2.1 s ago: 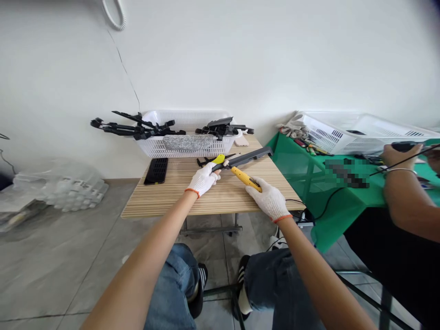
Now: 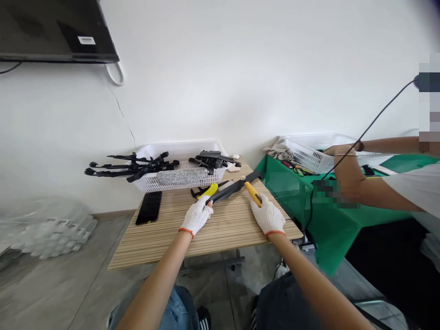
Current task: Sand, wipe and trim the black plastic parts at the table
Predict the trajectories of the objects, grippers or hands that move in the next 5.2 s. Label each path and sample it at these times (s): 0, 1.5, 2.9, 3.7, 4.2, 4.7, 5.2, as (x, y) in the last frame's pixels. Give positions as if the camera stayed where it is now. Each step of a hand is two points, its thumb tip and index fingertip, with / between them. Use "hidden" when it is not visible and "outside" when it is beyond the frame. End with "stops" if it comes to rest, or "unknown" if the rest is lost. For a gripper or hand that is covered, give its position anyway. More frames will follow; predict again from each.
orange-yellow rotary sanding tool: (253, 193) (239, 210) (258, 198) (266, 189) (265, 190) (259, 198) (261, 198)
right hand: (253, 201)/(260, 196) (242, 218)/(244, 206) (258, 203)/(264, 196) (264, 194)/(270, 191) (265, 194)/(272, 190) (262, 204)/(268, 198) (261, 204)/(267, 198)

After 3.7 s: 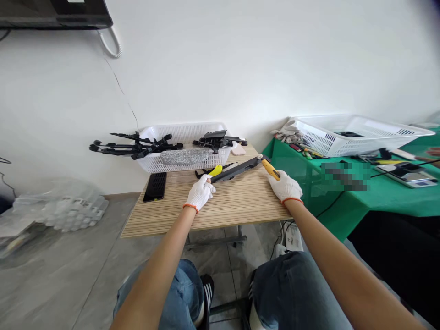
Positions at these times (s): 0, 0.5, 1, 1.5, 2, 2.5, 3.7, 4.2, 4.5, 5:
long black plastic part: (237, 170) (236, 170) (238, 169) (239, 168) (237, 169) (240, 169) (217, 191) (218, 194) (219, 195) (220, 187)
orange-yellow rotary sanding tool: (271, 170) (270, 171) (264, 178) (266, 177) (263, 179) (279, 169) (254, 171) stops
left hand: (210, 182)/(213, 179) (211, 180)/(213, 179) (209, 183)/(213, 175) (208, 184)/(213, 176) (208, 185)/(213, 177) (209, 187)/(214, 177) (164, 195)/(169, 196) (164, 175)/(162, 171) unknown
right hand: (268, 175)/(274, 173) (269, 176)/(276, 172) (266, 185)/(272, 179) (264, 185)/(270, 180) (264, 186)/(271, 176) (278, 178)/(282, 178) (271, 170)/(267, 167) unknown

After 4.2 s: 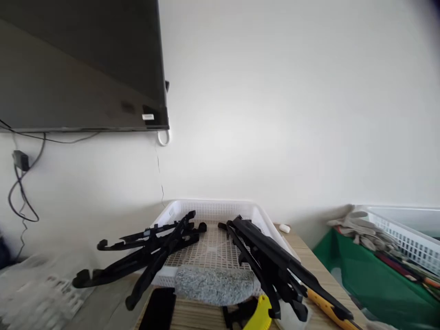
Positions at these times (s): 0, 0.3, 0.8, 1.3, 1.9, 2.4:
gray wiping cloth: (214, 285) (214, 285) (214, 285) (214, 285) (196, 316) outside

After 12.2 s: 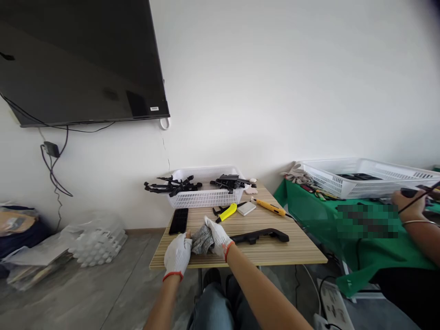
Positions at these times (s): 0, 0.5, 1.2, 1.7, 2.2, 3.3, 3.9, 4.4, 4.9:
long black plastic part: (247, 237) (247, 237) (247, 245) (244, 237) (243, 234) (243, 233) (246, 254) stops
gray wiping cloth: (202, 240) (204, 238) (209, 242) (197, 244) (209, 238) (205, 239) (200, 242) (193, 232) (214, 228)
left hand: (186, 234)/(188, 239) (186, 236)/(187, 237) (186, 238)/(187, 243) (183, 244)/(190, 236) (185, 254)/(192, 252) (188, 252)/(195, 243) (189, 254)/(191, 249) (187, 244)/(179, 228) (198, 213)/(194, 217)
right hand: (200, 214)/(202, 226) (172, 185)/(183, 187) (197, 250)/(198, 247) (196, 243)/(198, 242) (198, 251)/(197, 246) (199, 247)/(198, 243) (200, 248)/(200, 243) (201, 234)/(208, 234) (202, 212)/(204, 219)

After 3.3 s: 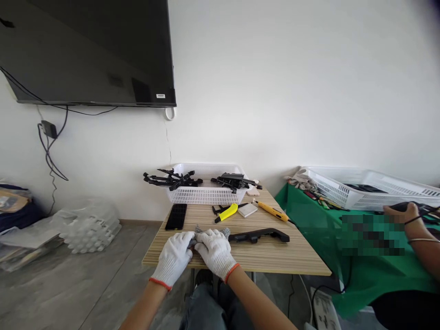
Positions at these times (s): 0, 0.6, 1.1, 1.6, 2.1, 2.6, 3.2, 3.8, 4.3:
long black plastic part: (246, 237) (249, 259) stops
gray wiping cloth: (203, 238) (198, 240) (192, 230) (216, 228) (212, 232) (205, 242) (208, 241) (217, 238) (217, 239)
left hand: (184, 250)/(192, 241) (185, 252)/(187, 247) (185, 242)/(177, 224) (200, 211)/(195, 214) (196, 227)/(192, 214) (192, 231)/(202, 224) (185, 255)/(194, 237) (205, 245)/(211, 242) (208, 244)/(209, 242)
right hand: (196, 246)/(195, 241) (197, 247)/(197, 242) (200, 232)/(207, 233) (206, 211)/(206, 218) (222, 226)/(224, 225) (210, 234)/(216, 228) (230, 249)/(219, 242) (227, 247)/(215, 238) unknown

